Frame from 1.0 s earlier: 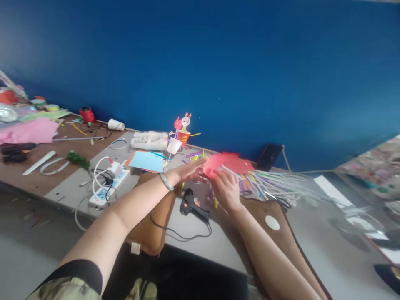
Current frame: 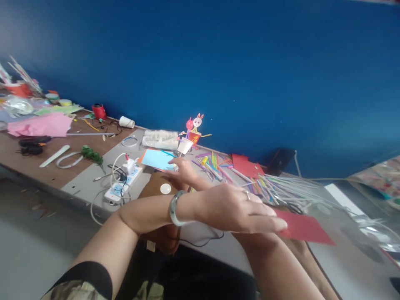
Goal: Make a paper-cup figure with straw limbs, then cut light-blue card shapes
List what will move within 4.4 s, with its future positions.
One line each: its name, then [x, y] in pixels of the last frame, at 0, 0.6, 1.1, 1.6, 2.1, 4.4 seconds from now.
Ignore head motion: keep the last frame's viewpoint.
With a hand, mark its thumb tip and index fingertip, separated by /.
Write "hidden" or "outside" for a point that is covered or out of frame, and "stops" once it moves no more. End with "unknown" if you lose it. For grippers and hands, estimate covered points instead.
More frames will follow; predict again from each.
red card sheet: [300, 227] [309, 242] [310, 243] [317, 250] [318, 251] hidden
left hand: [263, 220]/[280, 226] [268, 235]/[287, 245] [271, 239]/[288, 247] [270, 242]/[287, 251] [273, 248]/[286, 252] unknown
right hand: [165, 172]/[168, 164] [156, 169]/[161, 163] [162, 160]/[161, 163] [164, 162]/[160, 162] [163, 165]/[160, 160] [162, 167]/[163, 163]

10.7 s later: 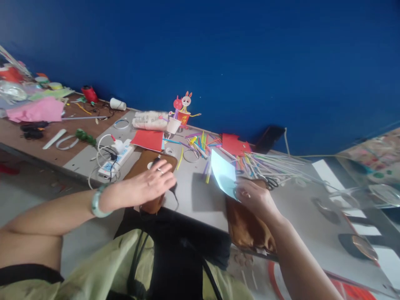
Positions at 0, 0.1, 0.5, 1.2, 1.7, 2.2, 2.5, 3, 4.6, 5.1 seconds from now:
light-blue card sheet: [224, 174] [223, 173] [215, 170] [200, 185] [187, 192] [190, 195] [190, 195] [192, 194] [191, 187] [191, 187]
black hot glue gun: [159, 167] [154, 170] [36, 125] [105, 131] stops
brown hand-warmer pouch with tag: [149, 179] [149, 179] [149, 179] [149, 179] [147, 177] [143, 172] [140, 170] [141, 176] stops
brown hand-warmer pouch: [250, 219] [250, 219] [250, 219] [250, 219] [250, 219] [251, 212] [258, 219] [264, 225] [259, 202] [259, 202]
left hand: [162, 181]/[174, 185] [148, 174]/[162, 177] [26, 126]/[36, 118] [89, 136]/[101, 137] [159, 198]/[163, 185] [139, 182]/[149, 172] [132, 179]/[143, 171] [179, 215]/[189, 195] [165, 124]/[159, 117] unknown
right hand: [241, 189]/[237, 191] [239, 188]/[235, 190] [231, 182]/[228, 185] [218, 194]/[217, 197] [202, 197]/[203, 199] [269, 203]/[281, 204] [274, 219]/[274, 211] [243, 203]/[241, 193] [174, 131]/[172, 132] unknown

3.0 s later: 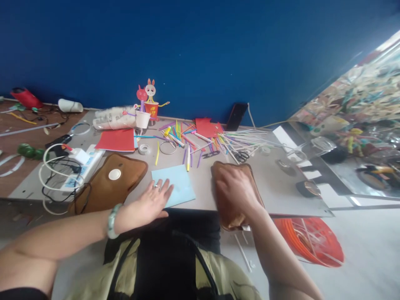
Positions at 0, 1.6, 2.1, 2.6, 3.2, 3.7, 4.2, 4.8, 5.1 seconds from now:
white paper cup: hidden hidden hidden hidden [135, 122] [132, 134] [177, 154] [176, 164] [170, 166]
left hand: [166, 209]/[172, 187] [132, 119]/[124, 113] unknown
right hand: [221, 180]/[218, 172] [144, 126]/[142, 127] unknown

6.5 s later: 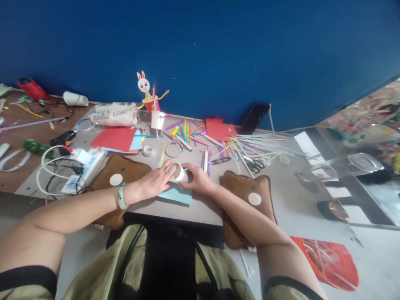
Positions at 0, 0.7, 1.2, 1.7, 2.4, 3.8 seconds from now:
white paper cup: [177, 173] [188, 162] [181, 166] stops
left hand: [173, 183]/[178, 170] [182, 206]/[186, 182] [182, 200]/[182, 189] [183, 208]/[181, 190] [183, 210]/[182, 190] [183, 205]/[183, 189]
right hand: [181, 184]/[179, 167] [185, 171]/[192, 157] [179, 176]/[182, 156] stops

